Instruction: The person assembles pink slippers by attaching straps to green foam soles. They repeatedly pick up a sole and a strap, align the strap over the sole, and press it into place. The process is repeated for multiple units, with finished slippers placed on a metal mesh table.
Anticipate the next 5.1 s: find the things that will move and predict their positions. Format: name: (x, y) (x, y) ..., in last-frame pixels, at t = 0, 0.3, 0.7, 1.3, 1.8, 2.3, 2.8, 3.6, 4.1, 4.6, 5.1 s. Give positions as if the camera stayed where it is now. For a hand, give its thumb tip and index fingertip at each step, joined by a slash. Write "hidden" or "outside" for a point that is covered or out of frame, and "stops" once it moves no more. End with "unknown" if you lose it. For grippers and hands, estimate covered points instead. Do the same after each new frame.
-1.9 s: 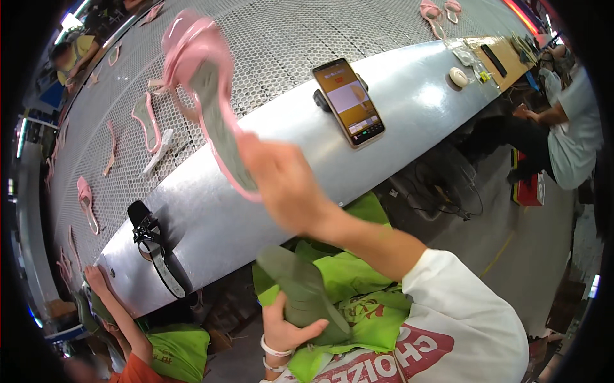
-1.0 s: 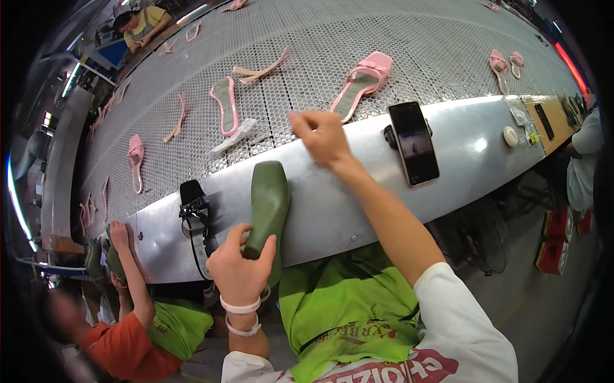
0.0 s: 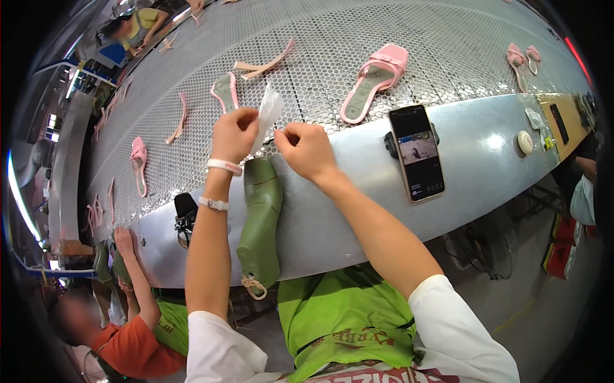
green shoe last: (260, 225) (260, 225) (260, 225) (260, 225) (260, 225) (260, 225) (260, 225) (260, 225) (225, 212) (225, 216) (284, 271)
white plastic wrapper: (268, 115) (334, 89) stops
pink crossed strap: (264, 63) (264, 63) (263, 61) (208, 54) (228, 104) (226, 95) (185, 108) (201, 288) (190, 237) (181, 240) (251, 315)
pink-edged sole: (225, 94) (225, 94) (225, 94) (225, 94) (225, 94) (229, 97) (208, 108) (186, 230) (284, 259) (266, 257) (272, 221)
left hand: (257, 122)/(257, 114) (260, 91)/(257, 77) (251, 92)/(249, 80) (193, 79)/(192, 75) (230, 120)/(216, 123) (240, 114)/(223, 111) (201, 104)/(208, 104) (225, 299)/(222, 291) (232, 243)/(216, 231) (229, 244)/(218, 236) (281, 324)/(272, 300)
right hand: (278, 134)/(286, 143) (268, 135)/(275, 145) (261, 136)/(270, 145) (250, 136)/(258, 145) (244, 138)/(253, 147) (240, 140)/(249, 149) (239, 140)/(247, 148) (222, 272)/(210, 239) (286, 291)/(280, 262) (283, 273)/(278, 250) (288, 284)/(277, 267)

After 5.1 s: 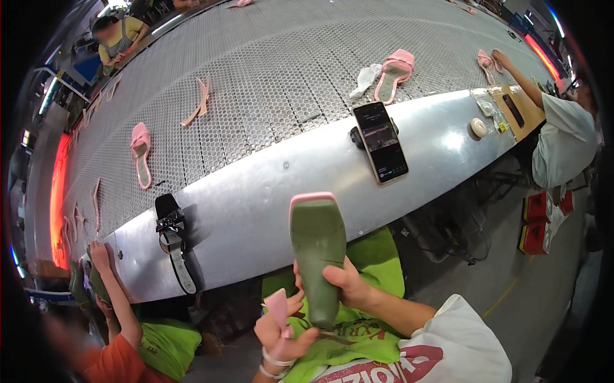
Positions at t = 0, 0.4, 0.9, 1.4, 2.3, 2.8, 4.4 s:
green shoe last: (319, 257) (321, 306) (318, 312) (315, 314) (307, 317) (301, 317) (293, 322)
pink crossed strap: (280, 318) (270, 304) (268, 309) (266, 310) (263, 317) (262, 318) (255, 325)
pink-edged sole: (313, 198) (308, 263) (303, 268) (300, 269) (291, 272) (285, 272) (275, 280)
left hand: (314, 321)/(298, 297) (300, 306)/(291, 300) (296, 307)/(286, 302) (292, 307)/(283, 302) (286, 310)/(277, 295) (279, 311)/(273, 297) (270, 320)/(266, 304)
right hand: (323, 271)/(299, 260) (327, 310)/(309, 307) (326, 312)/(305, 313) (321, 312)/(302, 311) (317, 314)/(295, 318) (312, 313)/(291, 318) (305, 322)/(284, 326)

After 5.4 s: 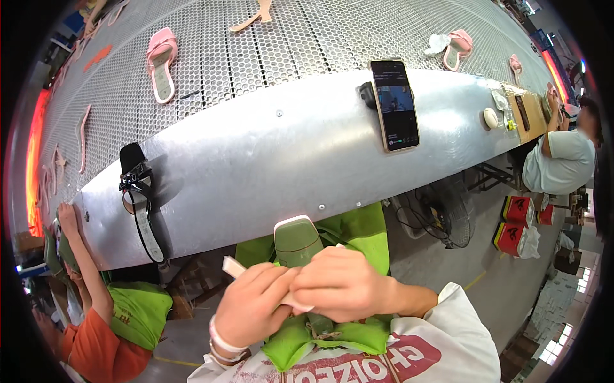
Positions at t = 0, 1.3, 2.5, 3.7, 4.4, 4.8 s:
green shoe last: (300, 247) (301, 277) (299, 327) (302, 328) (282, 325) (282, 322)
pink crossed strap: (273, 290) (302, 268) (295, 319) (308, 311) (283, 316) (284, 309)
pink-edged sole: (294, 221) (288, 227) (281, 289) (314, 287) (281, 289) (280, 283)
left hand: (292, 296)/(293, 275) (259, 252)/(265, 253) (266, 273)/(269, 280) (288, 302)/(283, 304) (263, 311)/(256, 309) (268, 304)/(259, 303)
right hand: (298, 299)/(297, 294) (321, 232)/(315, 235) (304, 295)/(302, 288) (310, 288)/(324, 277) (276, 292)/(294, 281) (274, 280)/(296, 275)

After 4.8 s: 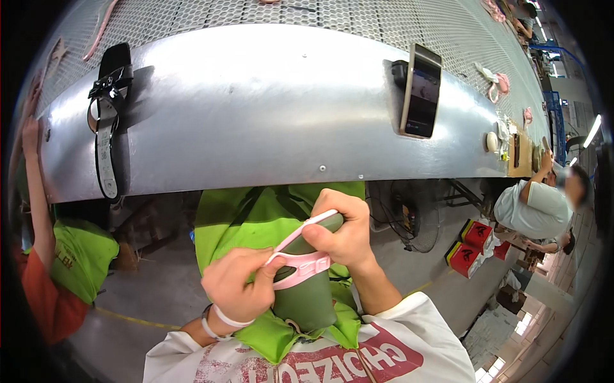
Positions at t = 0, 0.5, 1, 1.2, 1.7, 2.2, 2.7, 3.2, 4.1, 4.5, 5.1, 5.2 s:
green shoe last: (307, 282) (317, 283) (300, 278) (295, 278) (300, 283) (320, 287) (319, 282) (233, 267) (244, 277) (239, 290) (245, 266) (241, 266)
pink crossed strap: (302, 266) (304, 267) (305, 259) (296, 258) (300, 261) (302, 264) (324, 261) (250, 242) (226, 255) (231, 271) (250, 238) (240, 238)
pink-edged sole: (302, 233) (290, 239) (309, 223) (302, 220) (289, 237) (251, 254) (297, 244) (240, 209) (253, 241) (281, 253) (293, 240) (282, 241)
left hand: (279, 258)/(270, 256) (265, 250)/(259, 250) (284, 234)/(282, 231) (279, 256)/(273, 236) (252, 286)/(255, 264) (243, 278)/(247, 275) (286, 264)/(290, 258) (277, 280)/(275, 234) (247, 291)/(271, 237) (255, 298)/(293, 231) (289, 271)/(239, 201) (285, 279)/(228, 200)
right hand: (298, 227)/(320, 225) (297, 234)/(314, 229) (306, 227)/(318, 218) (298, 220)/(283, 185) (303, 237)/(291, 226) (297, 245)/(281, 233) (349, 243)/(325, 228) (227, 235)/(243, 182) (283, 254)/(289, 257) (297, 284)/(273, 256) (312, 271)/(308, 241) (304, 275)/(299, 243)

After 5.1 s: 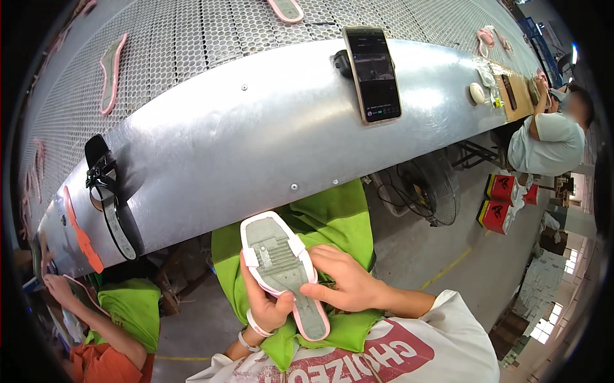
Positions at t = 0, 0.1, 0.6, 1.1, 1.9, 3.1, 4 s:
green shoe last: (285, 285) (281, 286) (260, 293) (225, 268) (162, 242) (106, 200) (106, 200)
pink crossed strap: (261, 273) (254, 275) (221, 301) (180, 276) hidden hidden hidden
pink-edged sole: (284, 273) (278, 275) (249, 296) (203, 263) hidden hidden hidden
left hand: (291, 293)/(245, 249) (288, 301)/(236, 250) (252, 344)/(261, 293) (222, 337)/(196, 281) (95, 333)/(69, 294) unknown
right hand: (304, 292)/(300, 269) (297, 297)/(292, 273) (267, 340)/(255, 300) (231, 337)/(241, 304) unknown

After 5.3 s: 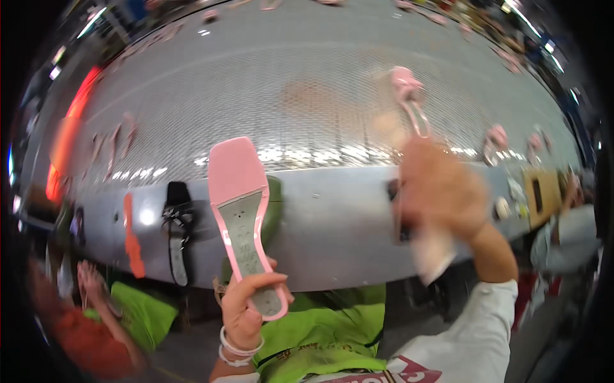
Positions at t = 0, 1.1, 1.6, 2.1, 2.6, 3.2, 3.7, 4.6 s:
green shoe last: (269, 215) (269, 215) (243, 233) (296, 326) (282, 339) (279, 337) (271, 351) (271, 351)
pink-edged sole: (245, 225) (349, 375) (325, 365) (316, 330) (291, 314) (283, 312) (270, 325) (270, 325)
pink crossed strap: (427, 235) outside (249, 350) (253, 378) (264, 347) (266, 347) (267, 361) (254, 324)
left hand: (254, 312)/(280, 279) outside (255, 346)/(237, 326) (270, 367)/(265, 358) (277, 332)/(272, 324) (268, 333)/(265, 323) (264, 355)/(273, 345) (232, 315)/(232, 315)
right hand: (426, 199)/(415, 194) (330, 373)/(313, 366) (317, 374)/(314, 341) (310, 364)/(293, 347) (297, 344)/(277, 337) (287, 339)/(276, 327) (279, 350)/(274, 349) (273, 314)/(269, 310)

